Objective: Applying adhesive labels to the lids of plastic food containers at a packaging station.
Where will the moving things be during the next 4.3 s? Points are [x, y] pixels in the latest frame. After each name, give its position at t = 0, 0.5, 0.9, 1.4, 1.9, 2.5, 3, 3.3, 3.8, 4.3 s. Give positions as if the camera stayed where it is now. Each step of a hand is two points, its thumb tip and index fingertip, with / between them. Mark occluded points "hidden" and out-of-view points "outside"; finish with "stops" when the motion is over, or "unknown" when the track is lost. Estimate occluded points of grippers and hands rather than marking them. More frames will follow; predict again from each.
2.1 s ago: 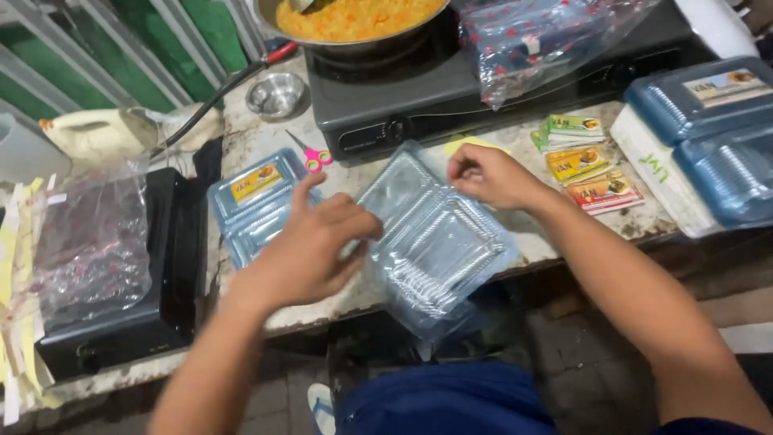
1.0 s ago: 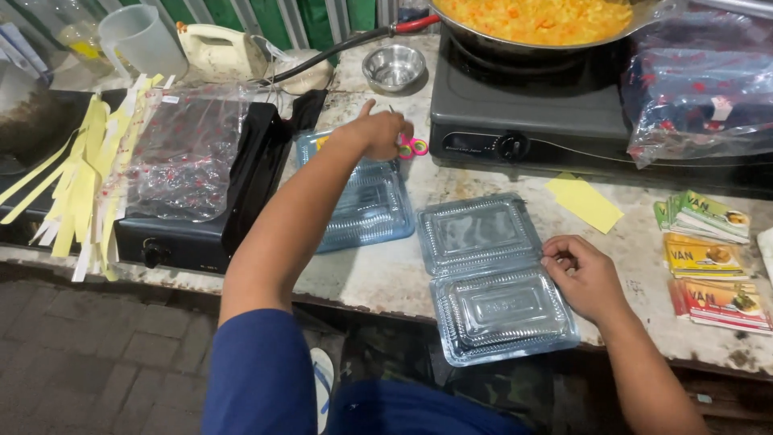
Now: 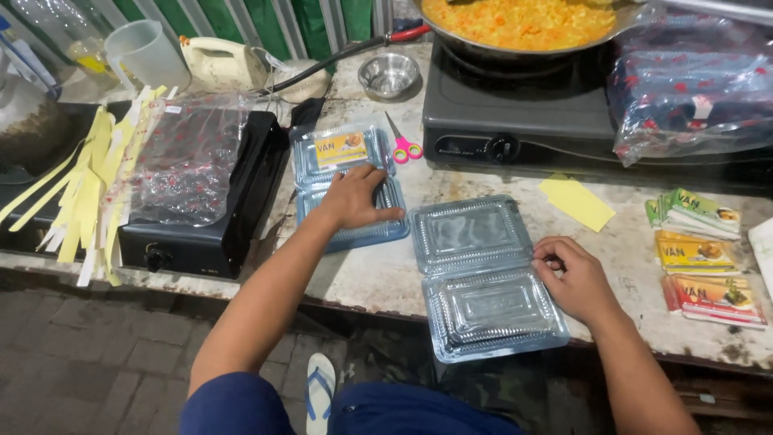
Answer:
stack of clear plastic clamshell containers: [486, 278] [486, 277] [486, 276] [484, 279] [481, 274] [484, 287] [487, 292] [487, 294] [472, 300] [469, 258]
left hand: [407, 212]/[386, 176] [386, 205]/[367, 159] [388, 176]/[373, 145] [426, 257]/[425, 219] [457, 363]/[477, 314] [464, 395]/[463, 313] [516, 412]/[523, 339] [514, 413]/[522, 342] [520, 382]/[528, 360] [400, 274]/[403, 251]
right hand: [536, 263]/[539, 259] [534, 265]/[538, 260] [534, 265]/[537, 260] [539, 258]/[545, 250] [565, 344]/[573, 332] [541, 358]/[517, 337] [519, 399]/[499, 357] [509, 387]/[494, 361] [500, 378]/[492, 381] [494, 384]/[499, 402]

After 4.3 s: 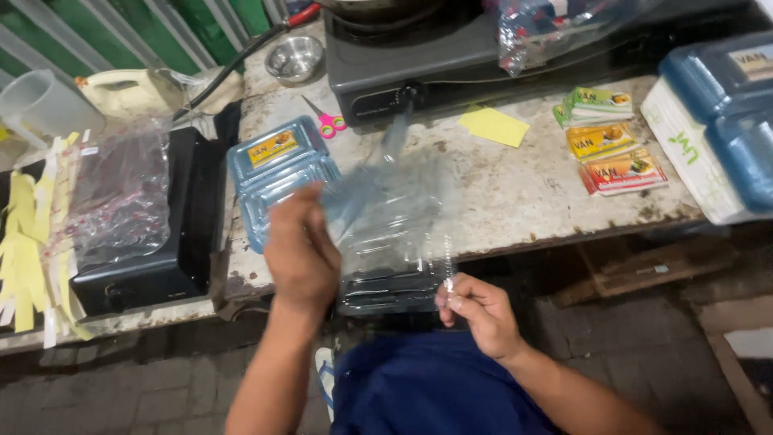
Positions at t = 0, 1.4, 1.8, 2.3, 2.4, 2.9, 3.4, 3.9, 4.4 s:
stack of clear plastic clamshell containers: [374, 187] [406, 222] [403, 219] [403, 222] [402, 225] [404, 228] [372, 201] [211, 158] [300, 186]
clear plastic clamshell container: [396, 251] [422, 209] [422, 209] [422, 209] [422, 209] [422, 209] [422, 209] [422, 209] hidden
clear plastic clamshell container: hidden hidden hidden hidden hidden hidden [410, 247] [425, 224] [432, 202]
left hand: [316, 219]/[315, 198] [440, 309]/[435, 286] [432, 303]/[432, 281] [459, 301]/[429, 283] [460, 295]/[440, 282] [440, 273]/[436, 280] [348, 231]/[344, 229] [74, 162]/[94, 166] [219, 200]/[224, 201]
right hand: [449, 300]/[457, 314] [457, 298]/[443, 288] [456, 296]/[443, 291] [460, 285]/[466, 295] [460, 284]/[461, 294] [456, 282]/[461, 292] [455, 286]/[455, 294] [499, 252]/[504, 262] [498, 249]/[510, 258]

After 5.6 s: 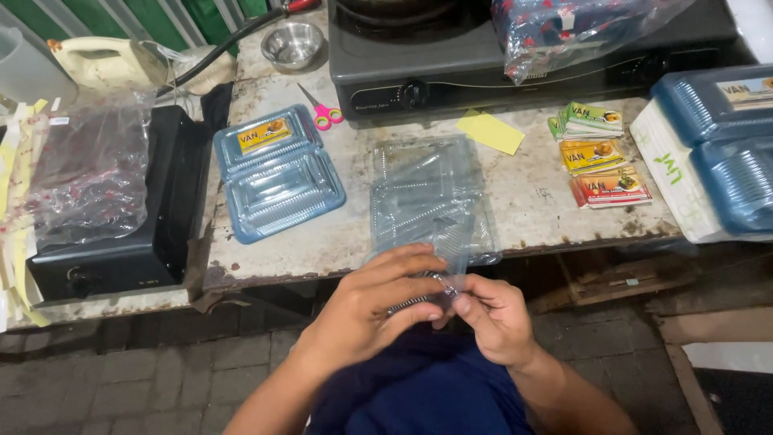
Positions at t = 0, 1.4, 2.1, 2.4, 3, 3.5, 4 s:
stack of clear plastic clamshell containers: [425, 236] [415, 215] [247, 171] [271, 179] [339, 189] [411, 204] [402, 235]
left hand: [439, 313]/[447, 285] [431, 283]/[417, 281] [155, 208]/[175, 221] [183, 210]/[198, 218] [305, 260]/[308, 258] [436, 301]/[426, 276] [424, 286]/[415, 283]
right hand: [458, 300]/[438, 287] [455, 295]/[453, 316] [510, 243]/[504, 261] [517, 238]/[506, 251] [465, 295]/[465, 291] [450, 290]/[430, 271] [437, 281]/[440, 302]

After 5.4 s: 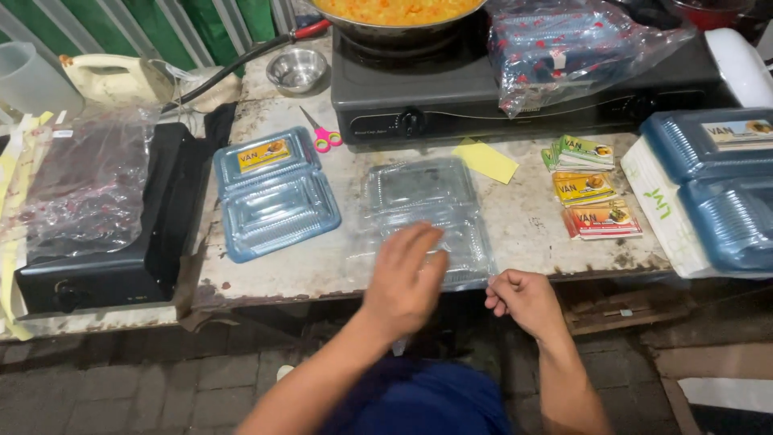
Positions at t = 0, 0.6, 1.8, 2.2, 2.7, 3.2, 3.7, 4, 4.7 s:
yellow VAN adhesive label: [583, 186] [583, 186] [570, 177] [578, 171] [437, 129] [399, 138] [377, 137] [395, 120] [399, 123]
left hand: [442, 259]/[445, 254] [463, 273]/[452, 248] [419, 241]/[410, 205] [425, 196]/[420, 185] [417, 183]/[415, 165] [383, 151]/[389, 151] [405, 163]/[403, 150] [403, 156]/[403, 151] [403, 157]/[405, 150]
right hand: [493, 282]/[489, 295] [512, 259]/[516, 231] [563, 194]/[574, 191] [575, 184]/[590, 188] [458, 149]/[457, 148] [439, 146]/[449, 121] [414, 163]/[418, 155] [407, 167]/[403, 164] [413, 171]/[412, 169]

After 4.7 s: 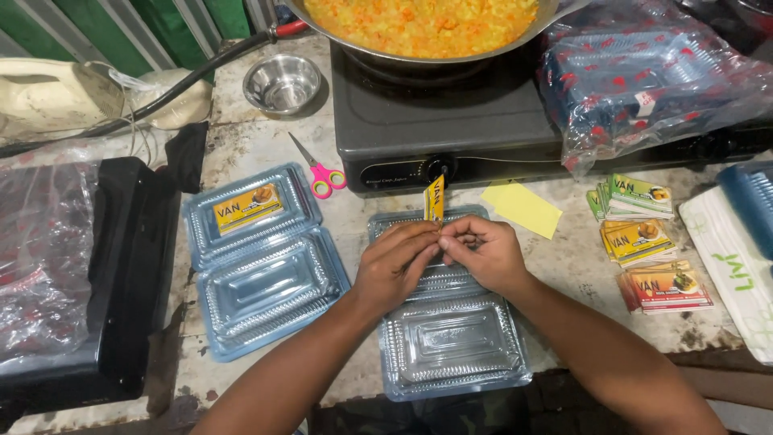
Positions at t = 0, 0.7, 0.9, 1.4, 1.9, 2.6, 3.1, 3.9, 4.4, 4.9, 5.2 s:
yellow VAN adhesive label: [435, 201] [435, 204] [439, 202] [440, 204] [439, 204] [440, 204] [437, 204] [422, 228] [424, 236] [449, 214] [446, 233]
left hand: [439, 243]/[444, 236] [444, 249]/[448, 243] [447, 250]/[450, 243] [444, 246]/[447, 241] [440, 243]/[443, 239] [441, 244]/[444, 241] [435, 245]/[436, 243] [399, 229]/[397, 236] [410, 239]/[410, 241] [425, 238]/[405, 210] [423, 240]/[417, 247]
right hand: [443, 241]/[441, 237] [446, 246]/[443, 239] [447, 247]/[442, 240] [446, 246]/[442, 242] [447, 242]/[440, 238] [444, 243]/[440, 239] [436, 243]/[438, 245] [550, 199]/[554, 210] [441, 289]/[448, 235] [475, 219]/[480, 214] [470, 235]/[471, 228]

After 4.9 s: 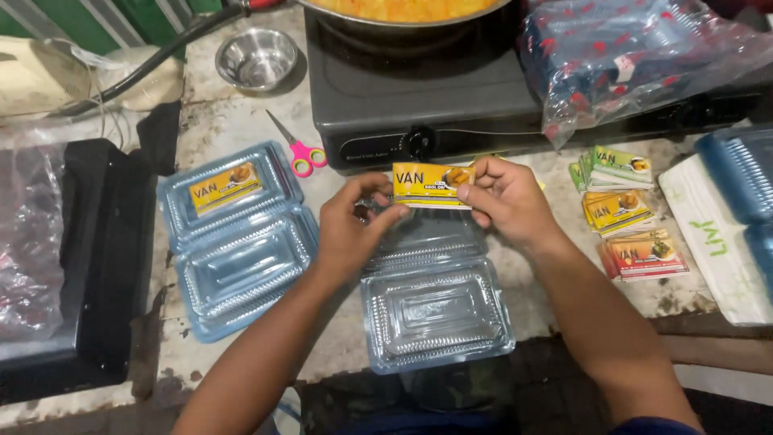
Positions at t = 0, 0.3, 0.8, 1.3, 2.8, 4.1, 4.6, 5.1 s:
yellow VAN adhesive label: [431, 186] [429, 206] [422, 218] [422, 220] [420, 220] [433, 223] [425, 220] [427, 225]
left hand: [407, 211]/[387, 184] [405, 214]/[399, 221] [394, 224]/[387, 233] [395, 226]/[389, 234] [409, 242]/[385, 225] [416, 266]/[406, 188] [411, 265]/[389, 174] [361, 192]/[369, 179]
right hand: [457, 191]/[462, 186] [453, 208]/[453, 201] [449, 226]/[456, 200] [449, 229]/[457, 203] [452, 227]/[451, 211] [441, 223]/[462, 185] [440, 224]/[450, 171] [441, 225]/[456, 175]

